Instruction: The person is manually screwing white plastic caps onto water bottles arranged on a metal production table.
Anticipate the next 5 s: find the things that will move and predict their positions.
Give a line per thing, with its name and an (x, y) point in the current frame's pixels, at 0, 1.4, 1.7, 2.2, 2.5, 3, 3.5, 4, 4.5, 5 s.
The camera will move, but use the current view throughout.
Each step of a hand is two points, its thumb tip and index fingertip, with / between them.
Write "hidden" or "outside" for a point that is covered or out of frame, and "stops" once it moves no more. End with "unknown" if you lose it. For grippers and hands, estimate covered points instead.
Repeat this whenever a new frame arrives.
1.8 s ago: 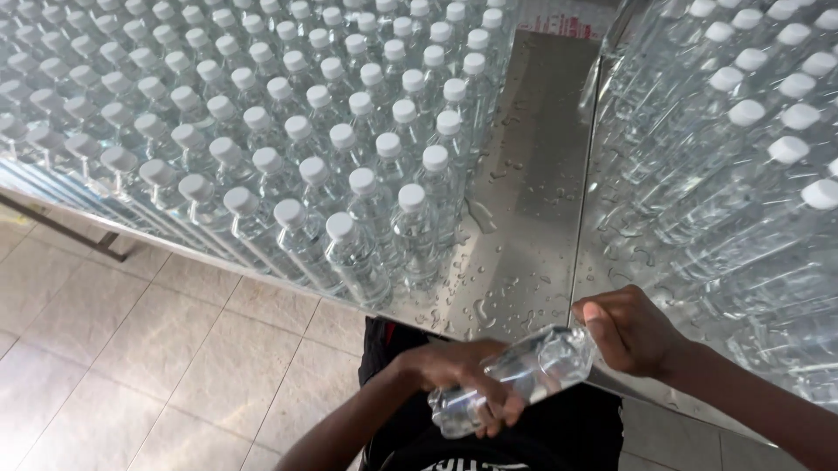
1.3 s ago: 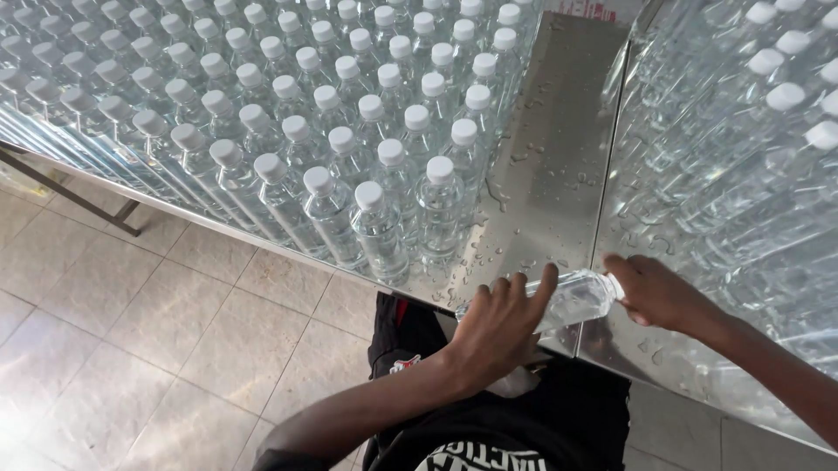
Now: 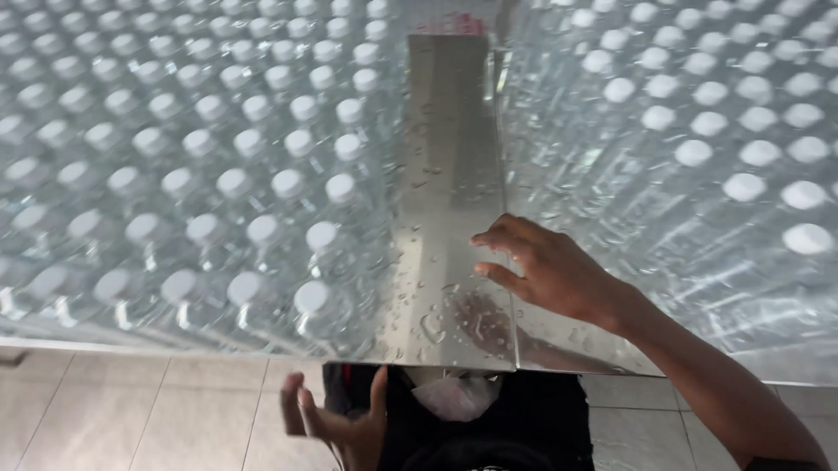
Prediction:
clear water bottle with white cap: hidden (534, 226) (513, 350) (455, 314) (454, 309) (449, 308) (474, 366) (481, 335) (491, 357) (496, 389)
left hand: (382, 368)/(302, 392) (498, 358)/(472, 295) (527, 384)/(541, 318) (451, 295)/(466, 293) (453, 290)/(467, 290) (467, 321)/(471, 296) (499, 404)/(501, 346) (505, 372)/(470, 309) (522, 389)/(500, 331) (502, 432)/(530, 374)
right hand: (482, 271)/(473, 244) (548, 210)/(558, 189) (495, 270)/(488, 264) (504, 239)/(496, 228) (516, 250)/(510, 245) (510, 260)/(490, 220) (526, 324)/(515, 297) (523, 309)/(508, 272) (538, 303)/(565, 311) (561, 361)/(572, 340)

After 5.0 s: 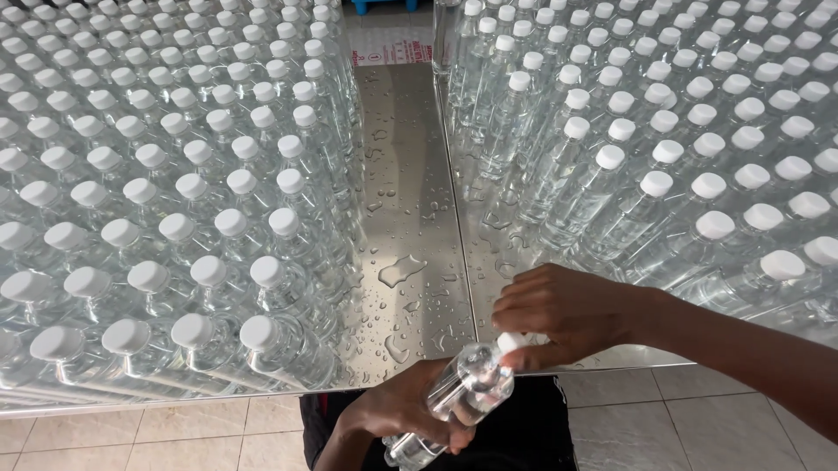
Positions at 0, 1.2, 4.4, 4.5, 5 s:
clear water bottle with white cap: (456, 400) (456, 369) (359, 19) stops
clear water bottle with white cap: hidden hidden (406, 99) (402, 140) (419, 309)
left hand: (464, 443)/(492, 382) (470, 396)/(448, 336) (395, 323)/(388, 306) (396, 318)/(383, 297) (432, 322)/(437, 297)
right hand: (509, 365)/(522, 343) (495, 291)/(510, 310) (395, 56)/(399, 42) (386, 95)/(390, 85) (387, 227)/(388, 217)

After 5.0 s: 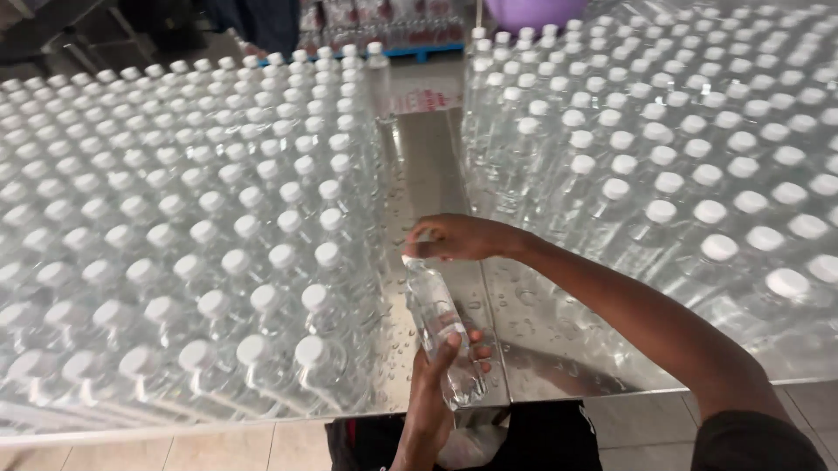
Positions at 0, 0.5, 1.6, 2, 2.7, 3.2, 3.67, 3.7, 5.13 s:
clear water bottle with white cap: (441, 327) (425, 334) (477, 365) (480, 370) (493, 381) (525, 427) (508, 371) (511, 360) (406, 120)
left hand: (454, 337)/(457, 317) (431, 329)/(444, 322) (493, 413)/(489, 356) (498, 416)/(489, 371) (511, 423)/(507, 375) (480, 460)/(569, 427) (517, 414)/(514, 368) (515, 404)/(504, 354) (432, 372)/(432, 357)
right hand: (412, 254)/(411, 247) (494, 277)/(486, 275) (506, 318)/(511, 302) (516, 327)/(518, 310) (522, 316)/(535, 308) (596, 406)/(589, 354) (543, 295)/(582, 314) (546, 294)/(581, 307) (392, 142)/(423, 109)

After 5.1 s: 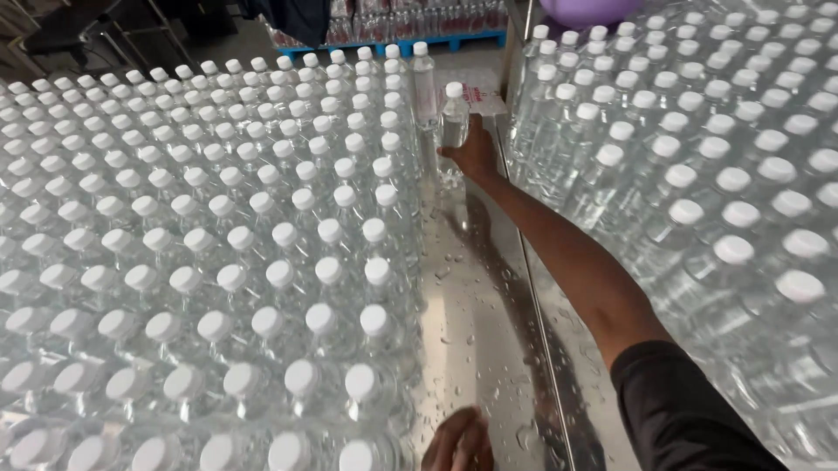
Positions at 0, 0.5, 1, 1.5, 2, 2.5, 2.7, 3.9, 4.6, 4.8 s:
clear water bottle with white cap: (453, 128) (418, 98) (427, 109) stops
clear water bottle with white cap: hidden hidden hidden (551, 152) (487, 239) (545, 451) (530, 438) (539, 461) outside (540, 464)
right hand: (435, 150)/(471, 114) (406, 121)/(432, 89) (472, 108)/(469, 88) (542, 116)/(558, 107) (479, 215)/(481, 196) (510, 355)/(501, 327) (541, 335)/(527, 308) (588, 412)/(550, 391) (583, 403)/(641, 427) (572, 388)/(634, 425)

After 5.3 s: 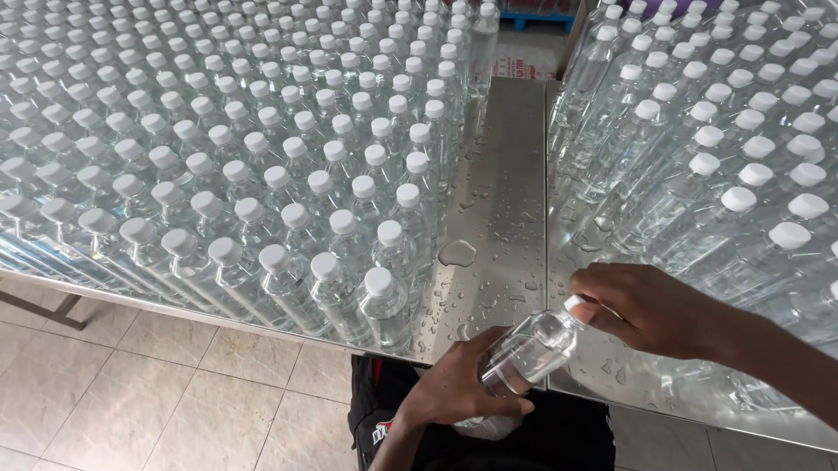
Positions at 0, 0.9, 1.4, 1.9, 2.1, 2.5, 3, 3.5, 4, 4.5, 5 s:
clear water bottle with white cap: (524, 358) (523, 372) (560, 429) (526, 375) (535, 348) (542, 313) (514, 256) (510, 115) (488, 60) (482, 70) (482, 70)
left hand: (532, 408)/(522, 333) (534, 419)/(527, 368) (517, 445)/(537, 427) (535, 412)/(543, 368) (531, 394)/(523, 333) (521, 345)/(518, 279) (531, 295)/(486, 231) (492, 317)/(484, 293) (488, 333)/(480, 318) (483, 323)/(478, 315) (485, 323)/(482, 314)
right hand: (576, 310)/(589, 317) (568, 312)/(612, 336) (602, 385)/(623, 406) (581, 296)/(602, 330) (565, 293)/(600, 315) (576, 245)/(624, 309) (494, 285)/(503, 249) (494, 118)/(517, 111) (470, 72)/(506, 56) (555, 52)/(554, 30) (557, 70)/(573, 50)

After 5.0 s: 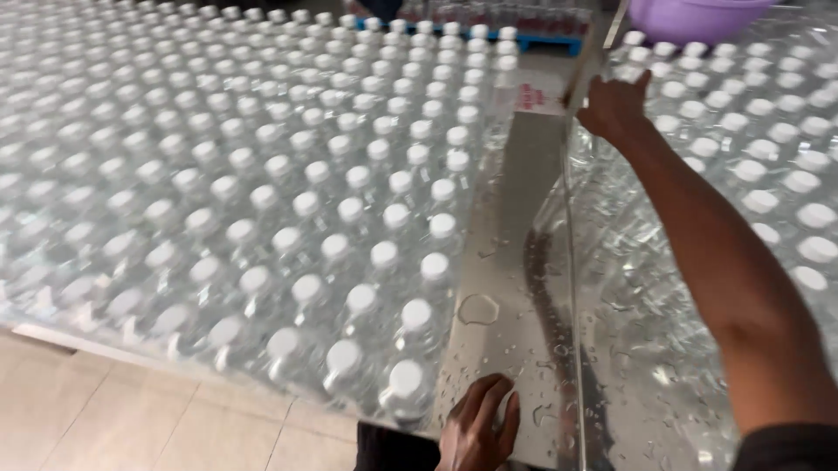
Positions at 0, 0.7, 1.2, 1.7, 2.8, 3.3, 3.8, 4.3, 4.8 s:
clear water bottle with white cap: (592, 154) (573, 469) (530, 402) (529, 394) (554, 448) outside outside outside (566, 465)
left hand: (517, 397)/(513, 384) outside/(593, 391) (536, 383)/(536, 368) (537, 373)/(533, 355) outside/(568, 401) outside/(598, 449) outside/(600, 446) outside outside/(574, 404)
right hand: (579, 109)/(596, 88) (572, 387)/(561, 371) (590, 280)/(573, 281) (581, 289)/(568, 296) (589, 378)/(635, 396) (633, 470)/(638, 434) (649, 461)/(626, 412) outside (613, 366)/(653, 401)

